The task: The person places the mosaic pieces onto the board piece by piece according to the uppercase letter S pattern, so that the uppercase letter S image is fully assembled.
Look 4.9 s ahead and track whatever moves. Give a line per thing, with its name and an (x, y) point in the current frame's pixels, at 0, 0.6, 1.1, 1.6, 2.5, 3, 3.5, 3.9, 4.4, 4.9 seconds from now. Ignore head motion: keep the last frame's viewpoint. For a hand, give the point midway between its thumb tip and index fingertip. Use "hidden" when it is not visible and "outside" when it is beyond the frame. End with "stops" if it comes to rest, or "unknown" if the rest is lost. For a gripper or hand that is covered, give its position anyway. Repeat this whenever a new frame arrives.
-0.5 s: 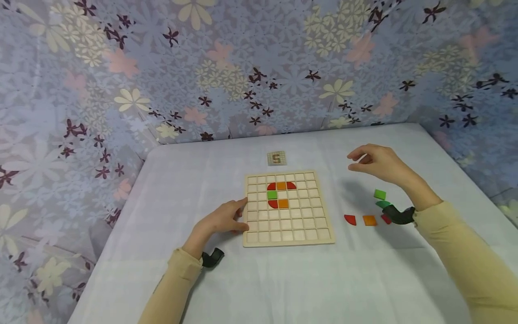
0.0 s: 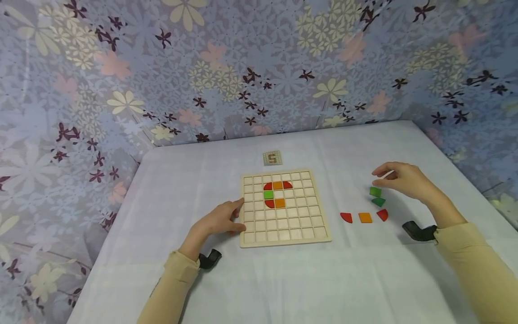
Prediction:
dark green quarter-circle tile: (378, 202) (378, 202) (378, 202) (376, 201) (365, 177) (316, 176) (293, 187) (287, 196) stops
right hand: (375, 180) (384, 203) (384, 202) (378, 201) (368, 181) (320, 178) (297, 189) (292, 200) stops

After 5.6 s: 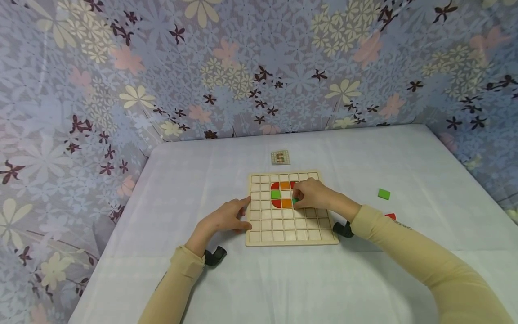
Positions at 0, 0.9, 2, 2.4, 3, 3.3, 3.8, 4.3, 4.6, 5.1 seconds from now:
light green square tile: (384, 193) (384, 193) (385, 194) (383, 194) (352, 176) (327, 185) (304, 197) (298, 211) stops
right hand: (300, 204) (343, 165) (386, 194) (386, 195) (357, 178) (332, 187) (309, 198) (303, 212) (303, 213) (311, 196)

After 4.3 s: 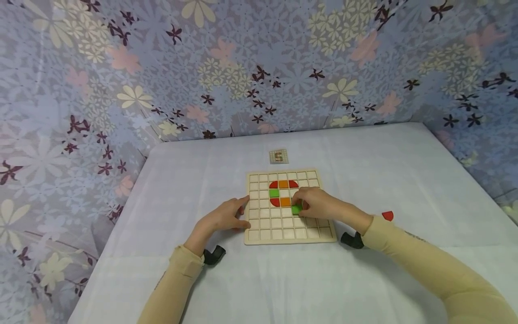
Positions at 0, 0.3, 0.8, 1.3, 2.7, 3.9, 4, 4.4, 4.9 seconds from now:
red quarter-circle tile: (388, 215) (388, 215) (388, 215) (388, 215) (387, 216) (332, 184) (325, 186) (312, 197) (301, 218)
right hand: (301, 210) (301, 212) (309, 195) (368, 186) (389, 217) (336, 187) (330, 188) (316, 198) (306, 219)

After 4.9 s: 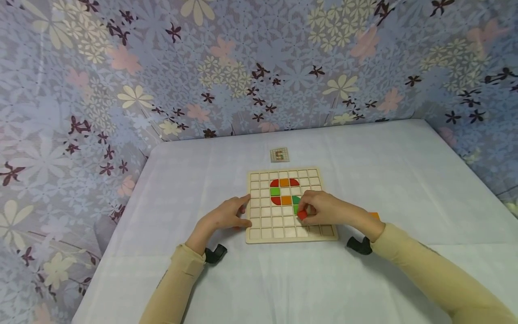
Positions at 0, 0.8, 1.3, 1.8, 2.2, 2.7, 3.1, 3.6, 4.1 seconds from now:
orange square tile: (375, 215) (375, 215) (375, 215) (375, 215) (375, 215) (373, 217) (372, 215) (342, 195) (303, 200)
right hand: (307, 217) (303, 221) (302, 218) (337, 196) (368, 211) (376, 219) (375, 216) (346, 198) (308, 201)

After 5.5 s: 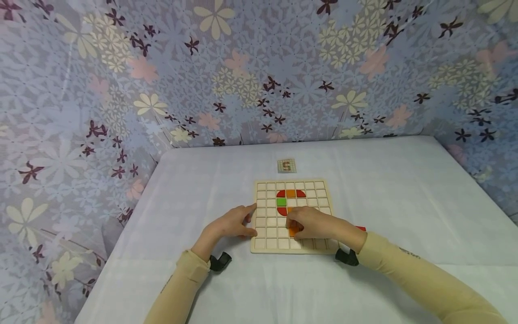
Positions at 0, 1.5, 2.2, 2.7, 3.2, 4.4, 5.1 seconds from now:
red quarter-circle tile: (362, 229) (362, 229) (360, 229) (359, 227) (337, 198) (282, 225) (281, 227)
right hand: (297, 233) (361, 205) (362, 231) (361, 229) (341, 201) (284, 227) (284, 230)

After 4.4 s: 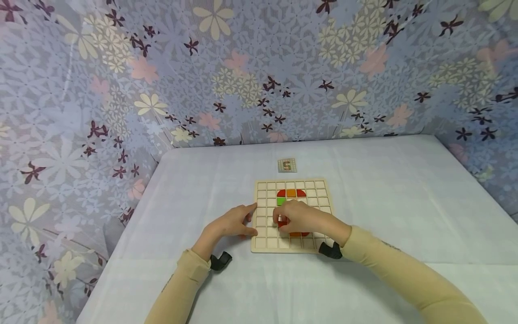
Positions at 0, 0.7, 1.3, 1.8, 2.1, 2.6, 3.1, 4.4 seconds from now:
right hand: (284, 227) (284, 229) (282, 232) (283, 232) (284, 232) (285, 232) (287, 233) (298, 208)

